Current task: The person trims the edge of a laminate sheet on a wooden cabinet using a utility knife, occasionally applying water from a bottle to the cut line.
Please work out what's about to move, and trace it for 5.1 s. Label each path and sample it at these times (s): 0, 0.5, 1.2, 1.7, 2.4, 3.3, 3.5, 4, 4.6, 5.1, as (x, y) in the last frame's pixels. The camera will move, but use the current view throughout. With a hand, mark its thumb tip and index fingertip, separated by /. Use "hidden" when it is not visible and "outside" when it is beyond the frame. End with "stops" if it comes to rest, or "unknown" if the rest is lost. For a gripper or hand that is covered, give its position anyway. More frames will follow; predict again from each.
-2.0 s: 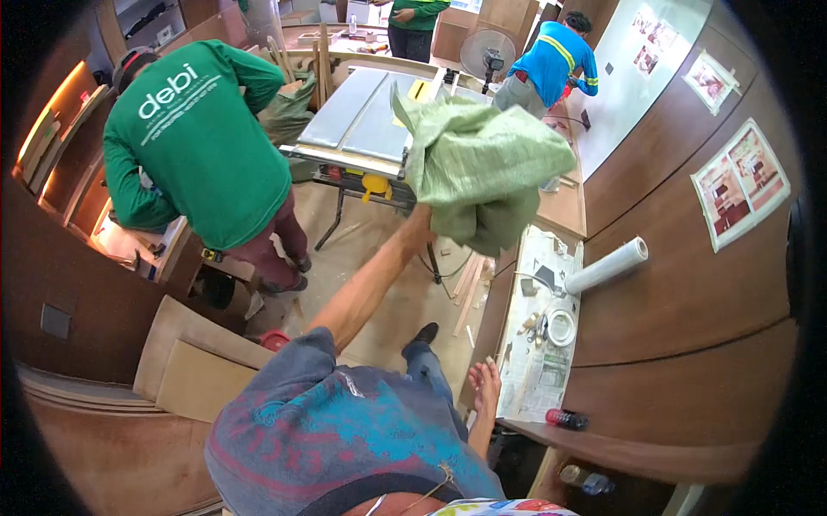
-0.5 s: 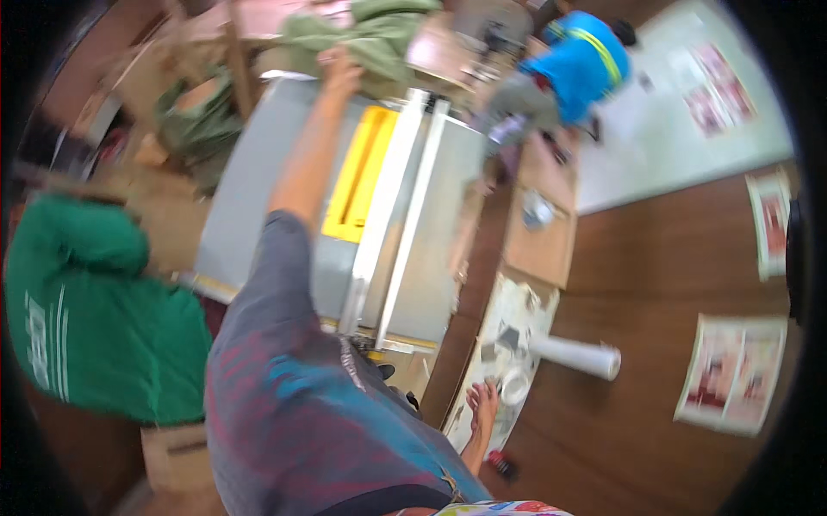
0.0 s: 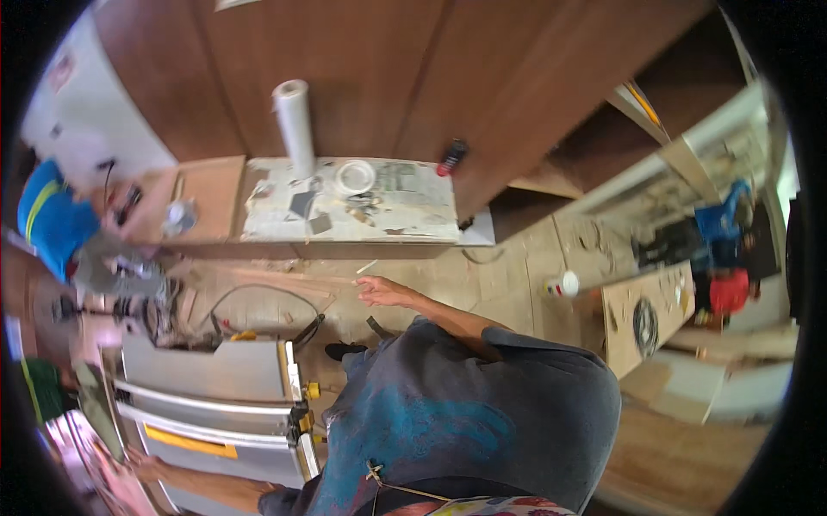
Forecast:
yellow utility knife: (643, 103) (643, 103) (643, 103) (635, 82) (646, 101) (645, 93) (643, 94) (646, 95) (653, 98) (662, 126)
left hand: (131, 474)/(127, 471) (270, 221)/(252, 205) (573, 129)/(578, 117) (562, 95)/(559, 78) (591, 106)/(603, 91) (600, 110)/(610, 94) stops
right hand: (358, 297)/(355, 284) (527, 230)/(524, 216) (648, 109)/(654, 94) (635, 94)/(636, 82) (645, 109)/(646, 96) (648, 104)/(639, 86) (646, 103)/(637, 86) (650, 101)/(638, 87) (661, 104)/(648, 89) (667, 139)/(663, 124)

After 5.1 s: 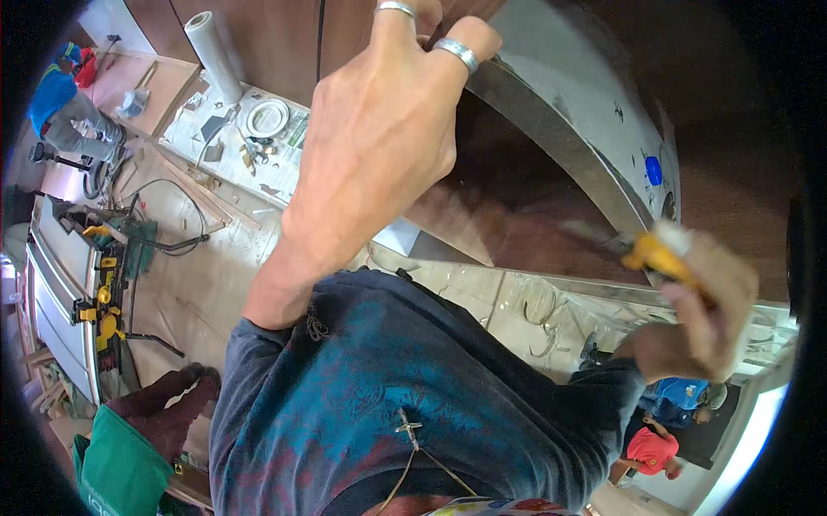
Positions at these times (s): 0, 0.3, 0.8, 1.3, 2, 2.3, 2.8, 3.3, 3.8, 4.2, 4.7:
yellow utility knife: (649, 253) (493, 233) (510, 223) (519, 229) (505, 233) (500, 231) (493, 230) (499, 230) (516, 230) (564, 277) (646, 175)
clear plastic bottle with blue label: (437, 160) (437, 160) (423, 165) (425, 159) (462, 174) (467, 181) (464, 183) (458, 182) (445, 189) (460, 219) (428, 173)
left hand: (422, 89)/(463, 49) (399, 123)/(437, 77) (427, 199)/(404, 152) (427, 178)/(412, 148) (443, 170)/(464, 156) (447, 172)/(473, 163) (447, 173)/(472, 167) (438, 175)/(464, 164) (431, 199)/(444, 174) (435, 235)/(468, 189) (405, 210)/(433, 138)
right hand: (654, 293)/(668, 247) (509, 255)/(503, 222) (517, 229)/(511, 212) (525, 241)/(521, 225) (513, 243)/(510, 233) (507, 239)/(505, 228) (503, 240)/(501, 230) (508, 239)/(505, 230) (525, 238)/(521, 228) (577, 302)/(581, 278) (663, 204)/(660, 175)

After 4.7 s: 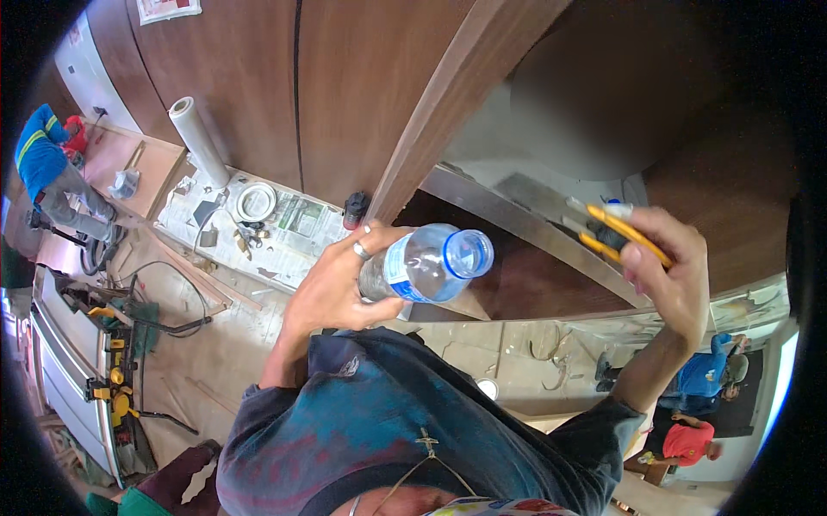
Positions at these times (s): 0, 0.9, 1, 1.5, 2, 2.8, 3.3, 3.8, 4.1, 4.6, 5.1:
yellow utility knife: (600, 230) (569, 187) (567, 186) (558, 178) (587, 197) (600, 208) (597, 206) (605, 205) (604, 204) (589, 167) (549, 165)
clear plastic bottle with blue label: (413, 267) (407, 278) (409, 277) (416, 276) (412, 295) (430, 268) (429, 237) (435, 244) (434, 247) stops
left hand: (399, 299)/(414, 234) (392, 305)/(409, 249) (394, 304)/(412, 247) (401, 304)/(418, 247) (398, 320)/(421, 260) (403, 307)/(418, 189) (390, 275)/(435, 159) (389, 281)/(440, 166) (388, 284)/(444, 171) (384, 285)/(442, 173) (381, 297)/(434, 180)
right hand: (618, 250)/(614, 222) (595, 208)/(586, 174) (594, 205)/(583, 171) (599, 190)/(578, 150) (623, 216)/(607, 178) (628, 236)/(626, 192) (630, 233)/(624, 187) (639, 231)/(627, 182) (646, 228)/(634, 186) (640, 195)/(619, 143) (601, 178)/(573, 137)

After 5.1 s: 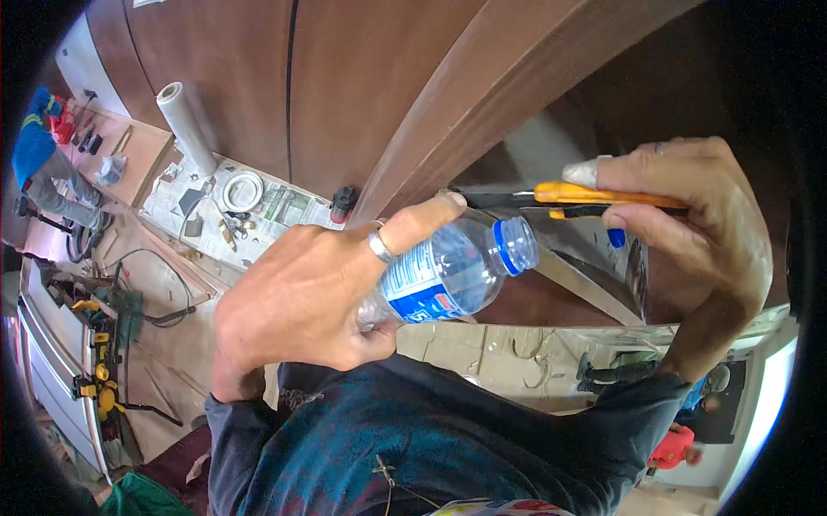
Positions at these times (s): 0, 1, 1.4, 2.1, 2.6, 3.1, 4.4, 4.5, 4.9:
yellow utility knife: (563, 199) (681, 324) (504, 328) (466, 316) (462, 311) (481, 302) (573, 215) (571, 210) (564, 214)
clear plastic bottle with blue label: (429, 276) (393, 307) (384, 299) (408, 310) (409, 304) (406, 289) (411, 256) stops
left hand: (372, 321)/(435, 200) (349, 331)/(396, 243) (339, 320)/(381, 260) (364, 311)/(414, 277) (375, 302)/(419, 275) (384, 297)/(404, 268) (411, 271)/(405, 251) stops
right hand: (616, 217)/(593, 171) (692, 353)/(710, 325) (514, 348)/(519, 328) (479, 322)/(469, 306) (478, 316)/(468, 304) (493, 309)/(486, 299) (604, 240)/(601, 200) (603, 236)/(597, 197) (595, 238)/(589, 201)

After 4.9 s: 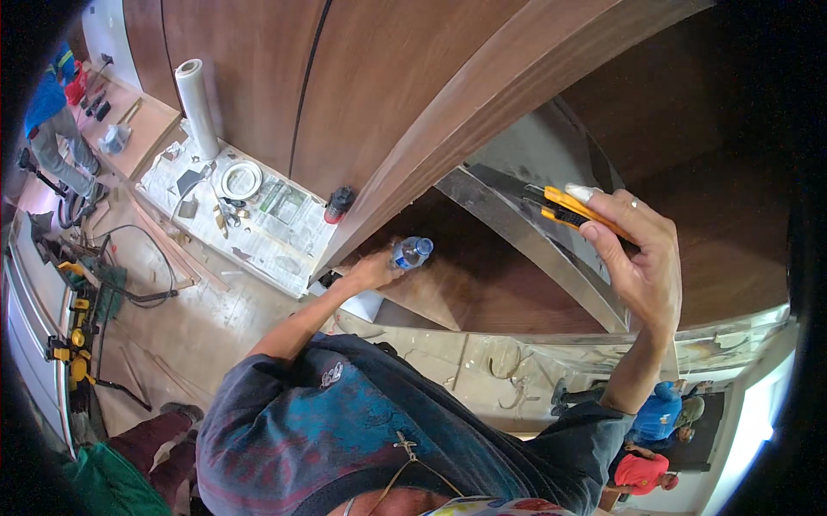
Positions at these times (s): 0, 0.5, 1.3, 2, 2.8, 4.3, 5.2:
yellow utility knife: (558, 205) (549, 189) (542, 189) (555, 177) (580, 177) (554, 197) (576, 208)
brown laminate edge strip: (532, 245) (532, 245) (532, 245) (538, 238) (537, 247) (530, 248) (541, 263)
left hand: (405, 273)/(399, 255) (393, 278)/(393, 248) (420, 190)/(450, 165) (411, 201)/(440, 178) (409, 215)/(441, 182) (443, 244)/(462, 225) (455, 277)/(478, 250)
right hand: (585, 227)/(580, 195) (602, 212)/(586, 172) (594, 218)/(584, 185) (607, 197)/(590, 161) (640, 184)/(617, 151) (621, 205)/(584, 170) (639, 216)/(613, 177)

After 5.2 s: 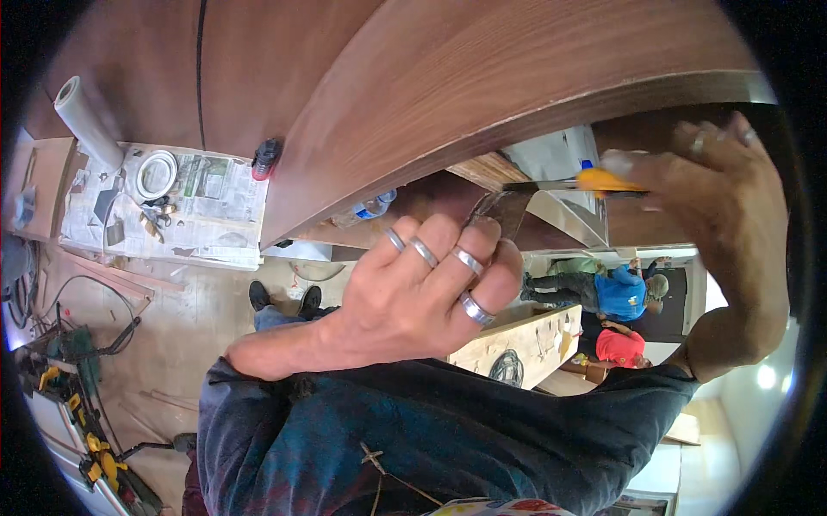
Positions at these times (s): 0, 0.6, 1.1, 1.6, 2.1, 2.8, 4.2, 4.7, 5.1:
yellow utility knife: (597, 181) (637, 188) (578, 182) (608, 190) (649, 198) (698, 197) (438, 232) (446, 205) (430, 148)
clear plastic bottle with blue label: (368, 208) (368, 208) (368, 208) (368, 208) (368, 208) (368, 208) (343, 197) (373, 168) (370, 178)
brown laminate edge strip: (532, 206) (541, 208) (542, 210) (539, 210) (548, 216) (546, 214) (549, 221) stops
left hand: (474, 263)/(506, 243) (480, 236)/(502, 212) (482, 254)/(503, 236) (481, 258)/(498, 248) (479, 262)/(506, 255) (466, 253)/(504, 251) (354, 199)/(337, 172) (372, 188)/(351, 156) (375, 206)/(360, 182)
right hand: (660, 198)/(640, 157) (693, 212)/(682, 165) (644, 240)/(623, 169) (660, 267)/(652, 154) (637, 256)/(621, 163) (725, 234)/(722, 204) (444, 236)/(437, 226) (450, 194)/(445, 183) (435, 134)/(429, 124)

